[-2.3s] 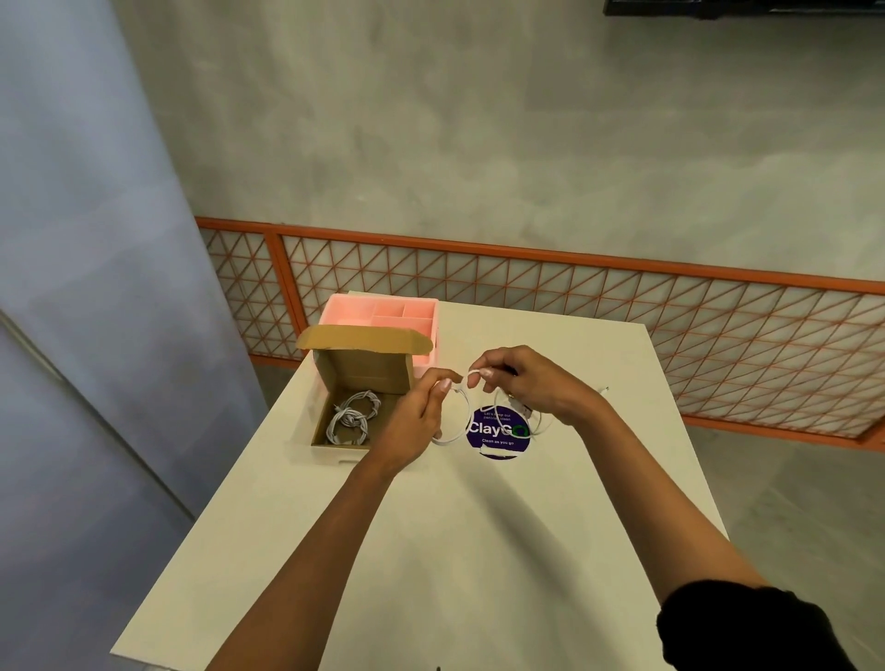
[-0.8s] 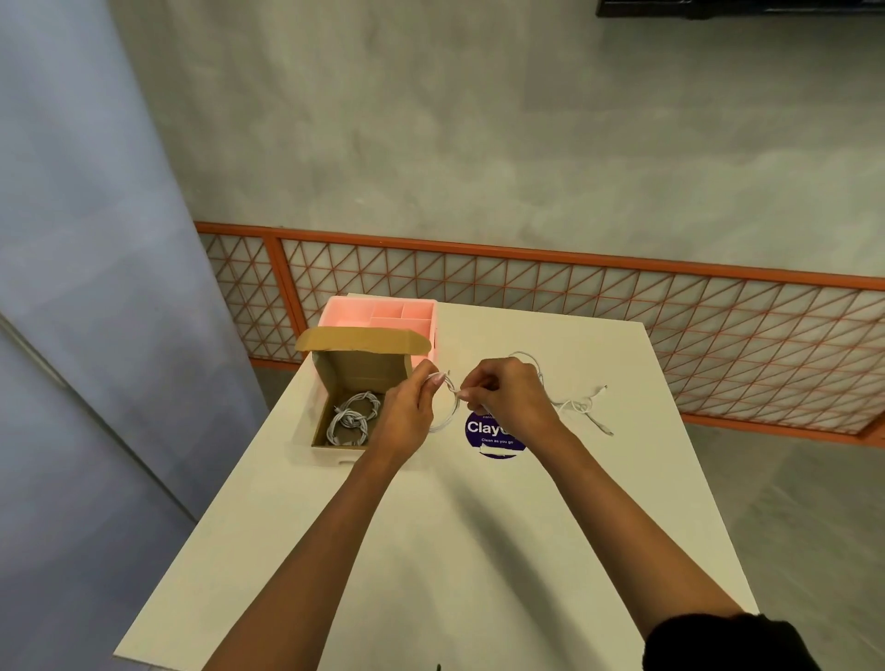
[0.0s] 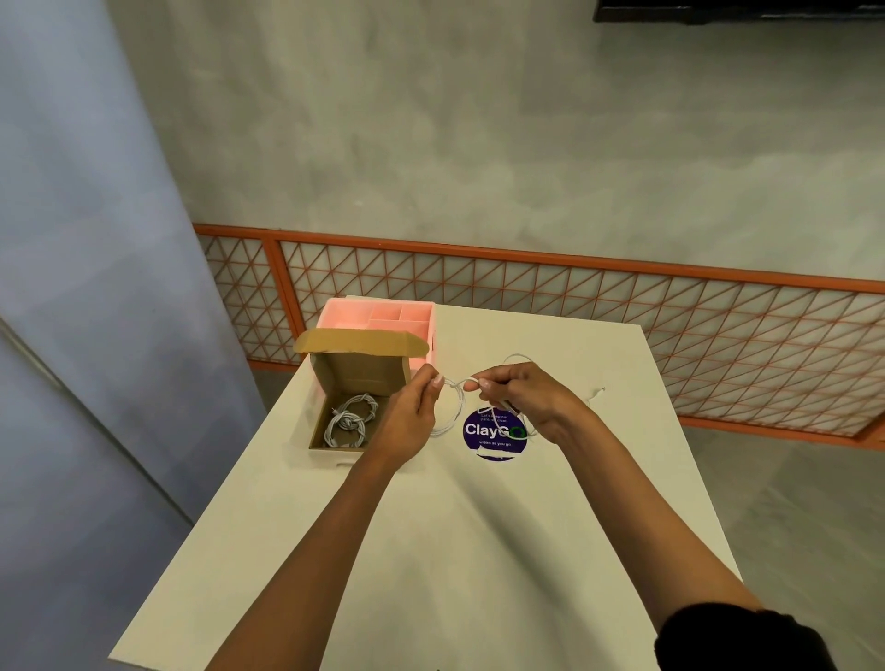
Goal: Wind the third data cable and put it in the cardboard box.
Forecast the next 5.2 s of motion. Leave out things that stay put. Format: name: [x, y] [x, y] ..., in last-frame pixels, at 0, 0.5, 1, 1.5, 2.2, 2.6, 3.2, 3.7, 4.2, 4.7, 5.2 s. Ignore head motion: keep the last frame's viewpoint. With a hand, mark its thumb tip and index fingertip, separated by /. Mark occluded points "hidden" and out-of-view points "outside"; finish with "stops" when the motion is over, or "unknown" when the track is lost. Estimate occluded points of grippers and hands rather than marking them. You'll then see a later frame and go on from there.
white data cable: [451, 408] [458, 407] [466, 413] [476, 413] [471, 412] [466, 408] [462, 398] [460, 409] [453, 418] [450, 416] [444, 412]
left hand: [441, 379]/[444, 389] [445, 380]/[452, 399] [461, 387]/[473, 386] [475, 388]/[479, 382] [466, 387]/[473, 380] [456, 383]/[464, 373] [443, 381]/[465, 377] [445, 375]/[451, 375] [428, 374]/[446, 403] [426, 372]/[440, 395] [459, 391]/[462, 380]
right hand: [479, 383]/[464, 385] [486, 383]/[474, 383] [497, 383]/[487, 386] [504, 375]/[492, 376] [483, 395]/[472, 393] [481, 401]/[472, 389] [480, 387]/[471, 372] [479, 401]/[448, 382] [470, 406]/[462, 400] [493, 410]/[470, 382] [496, 384]/[494, 368]

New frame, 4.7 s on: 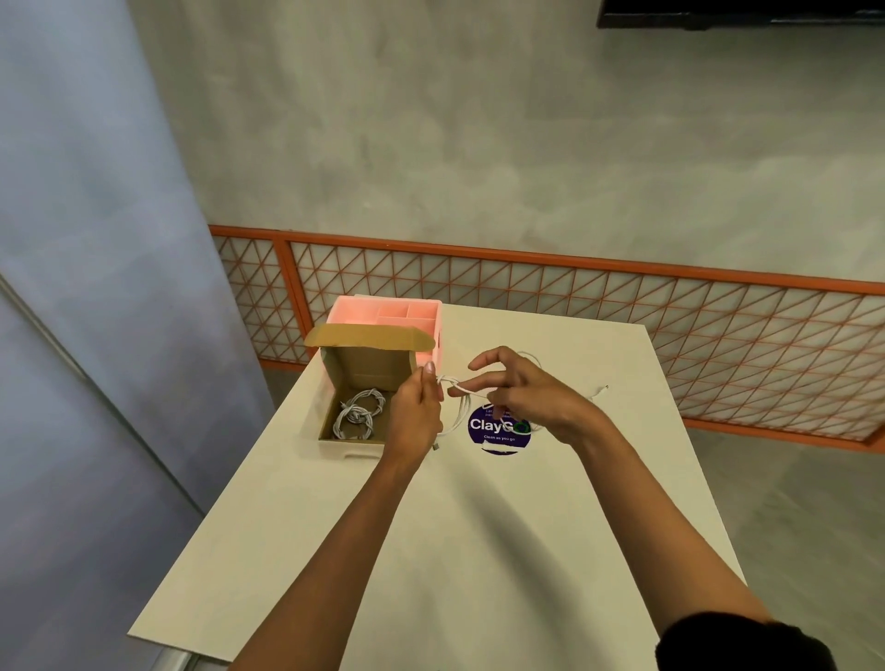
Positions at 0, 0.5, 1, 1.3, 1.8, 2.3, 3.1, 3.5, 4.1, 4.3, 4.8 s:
white data cable: [454, 405] [448, 401] [443, 391] [455, 396] [446, 392] [442, 392] [474, 414] [470, 427] [388, 405] [379, 403] [380, 425]
left hand: [431, 363]/[445, 386] [462, 381]/[466, 371] [455, 368]/[459, 365] [464, 368]/[467, 367] [459, 368]/[458, 366] [448, 368]/[445, 366] [476, 402]/[476, 396] [460, 433]/[453, 421] [374, 413]/[370, 403] [364, 410]/[364, 403] [367, 430]/[366, 423]
right hand: [495, 400]/[473, 373] [498, 375]/[496, 359] [489, 372]/[480, 371] [484, 369]/[483, 371] [466, 380]/[456, 388] [455, 407]/[464, 392] [497, 430]/[492, 422] [483, 425]/[484, 426] [403, 419]/[404, 415] [397, 408]/[398, 407] [399, 428]/[403, 421]

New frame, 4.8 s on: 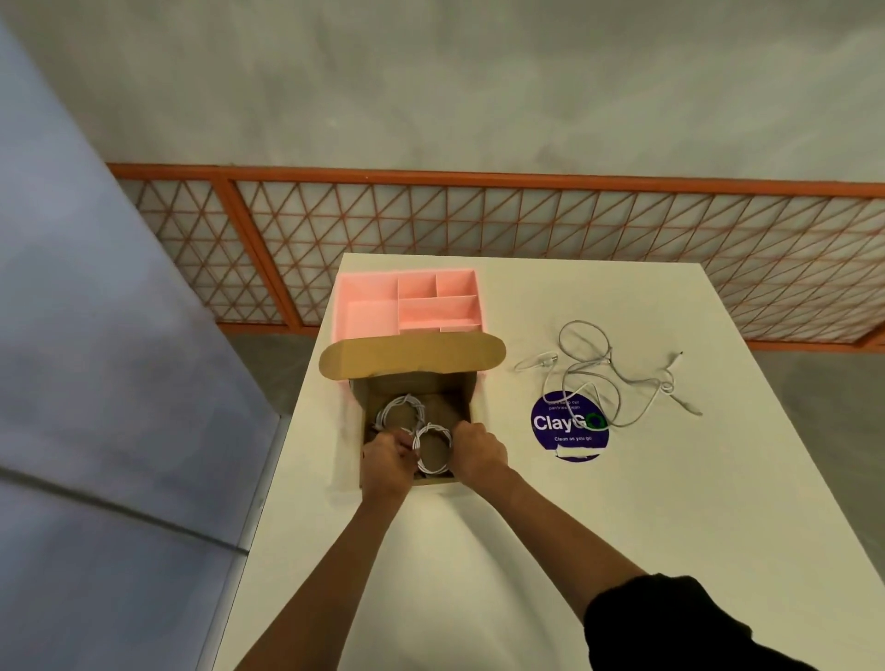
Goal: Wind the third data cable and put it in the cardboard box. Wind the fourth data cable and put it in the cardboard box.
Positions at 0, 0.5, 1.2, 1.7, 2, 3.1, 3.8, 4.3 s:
white USB data cable: [590, 386] [590, 386] [590, 386] [579, 380] [585, 388] [646, 393] [578, 435] [601, 407]
left hand: [413, 454]/[413, 447] [452, 438]/[450, 433] [533, 385]/[535, 350] [543, 372]/[546, 381] [591, 371]/[589, 374] [658, 449]/[721, 469] [580, 429]/[600, 408] [639, 461]/[681, 472]
right hand: [457, 451]/[458, 437] [491, 450]/[479, 451] [583, 392]/[572, 382] [583, 396]/[576, 396] [617, 373]/[612, 350] [690, 389]/[680, 413] [628, 458]/[642, 501] [655, 407]/[663, 429]

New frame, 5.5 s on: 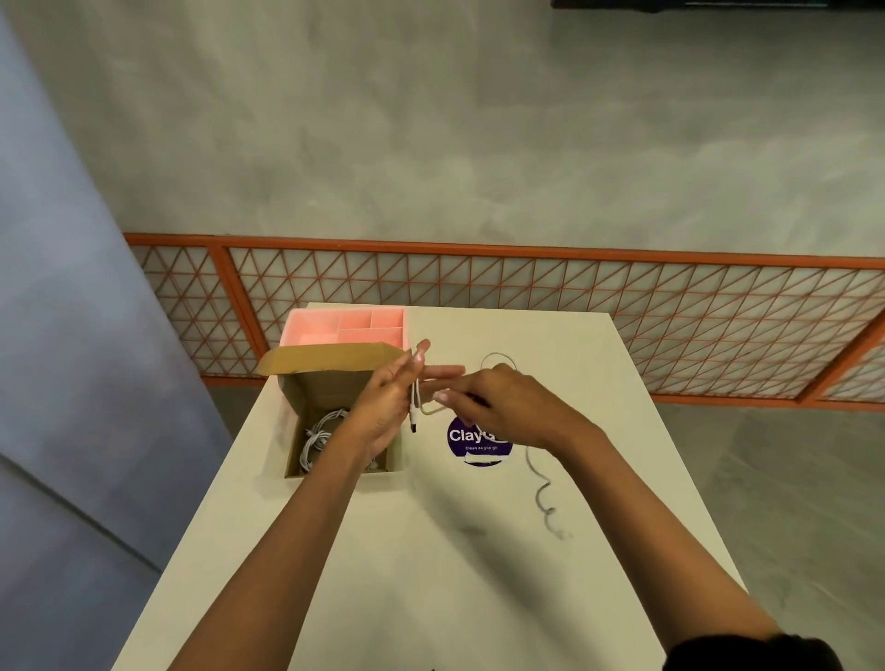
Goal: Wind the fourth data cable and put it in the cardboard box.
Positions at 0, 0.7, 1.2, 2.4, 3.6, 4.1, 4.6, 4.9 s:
white USB data cable: [426, 397] [462, 402] [461, 395] [438, 390] [459, 400] [464, 400] [459, 388] [456, 385]
left hand: [423, 352]/[434, 337] [448, 380]/[468, 394] [447, 373]/[451, 398] [434, 344]/[447, 324] [450, 372]/[446, 394] [459, 371]/[447, 391] [437, 358]/[430, 388] [429, 356]/[423, 386]
right hand: [438, 391]/[445, 421] [475, 351]/[474, 374] [463, 385]/[471, 398] [459, 435]/[458, 460] [479, 408]/[480, 424] [480, 373]/[461, 382] [470, 364]/[467, 381] [476, 346]/[476, 377]

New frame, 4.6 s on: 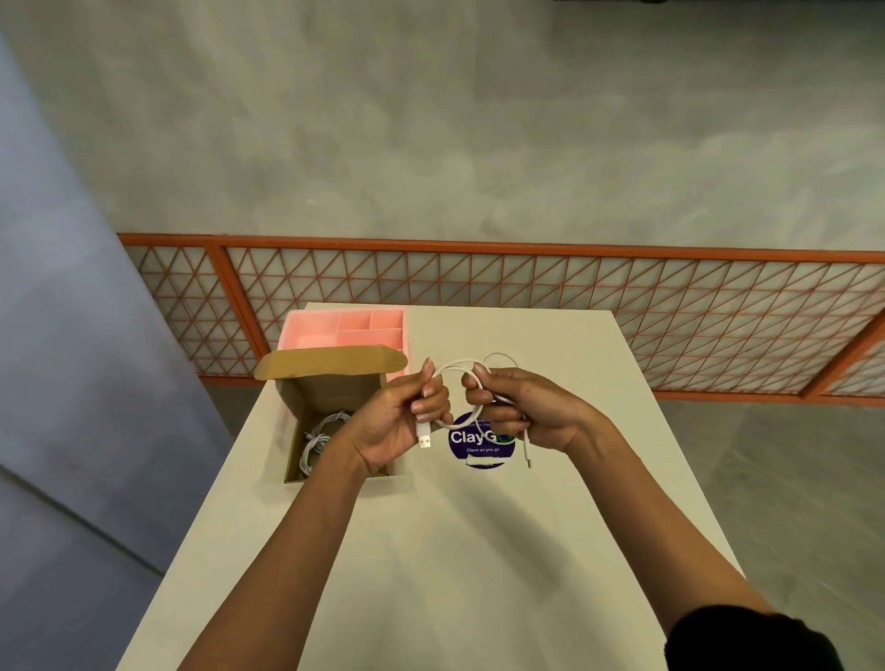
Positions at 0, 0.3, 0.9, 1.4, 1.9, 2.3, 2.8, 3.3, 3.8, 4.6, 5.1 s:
left hand: [436, 363]/[430, 394] [429, 362]/[423, 393] [430, 359]/[430, 390] [450, 366]/[445, 397] [444, 370]/[456, 391] [438, 362]/[454, 384] [430, 354]/[445, 382] [436, 353]/[435, 390] [435, 361]/[447, 390] [448, 371]/[461, 394] [475, 381]/[465, 387]
right hand: [470, 369]/[468, 387] [476, 350]/[477, 382] [476, 378]/[460, 388] [497, 356]/[496, 361] [473, 378]/[459, 382] [455, 390]/[451, 399] [480, 385]/[475, 369] [464, 378]/[459, 385] [467, 373]/[442, 378] [488, 358]/[485, 363] [487, 346]/[485, 351]

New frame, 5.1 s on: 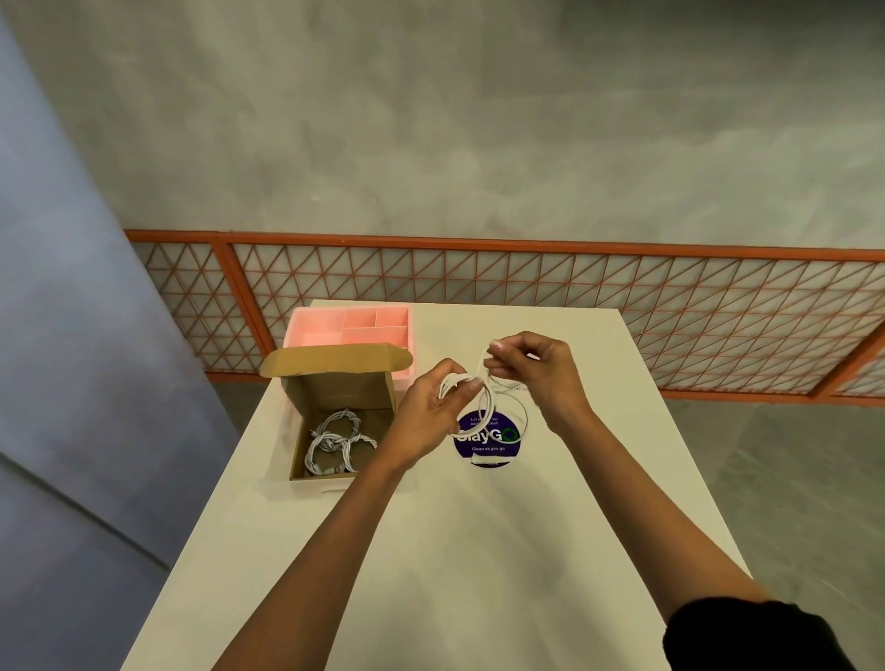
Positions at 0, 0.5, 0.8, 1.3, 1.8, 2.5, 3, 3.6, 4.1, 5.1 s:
white USB data cable: [470, 404] [467, 402] [468, 406] [458, 401] [452, 397] [465, 398] [463, 405] [467, 404] [455, 403] [444, 399]
left hand: [481, 380]/[471, 387] [468, 371]/[467, 382] [461, 372]/[464, 383] [453, 368]/[454, 384] [437, 366]/[444, 389] [454, 385]/[464, 408] [474, 384]/[473, 379] [473, 374]/[473, 377] [457, 373]/[455, 380] [446, 370]/[440, 377]
right hand: [493, 345]/[491, 350] [478, 365]/[469, 376] [467, 367]/[455, 390] [481, 375]/[471, 384] [495, 352]/[479, 363] [514, 351]/[500, 362] [510, 354]/[495, 364] [495, 374]/[495, 373] [462, 384]/[449, 394] [487, 382]/[473, 389]

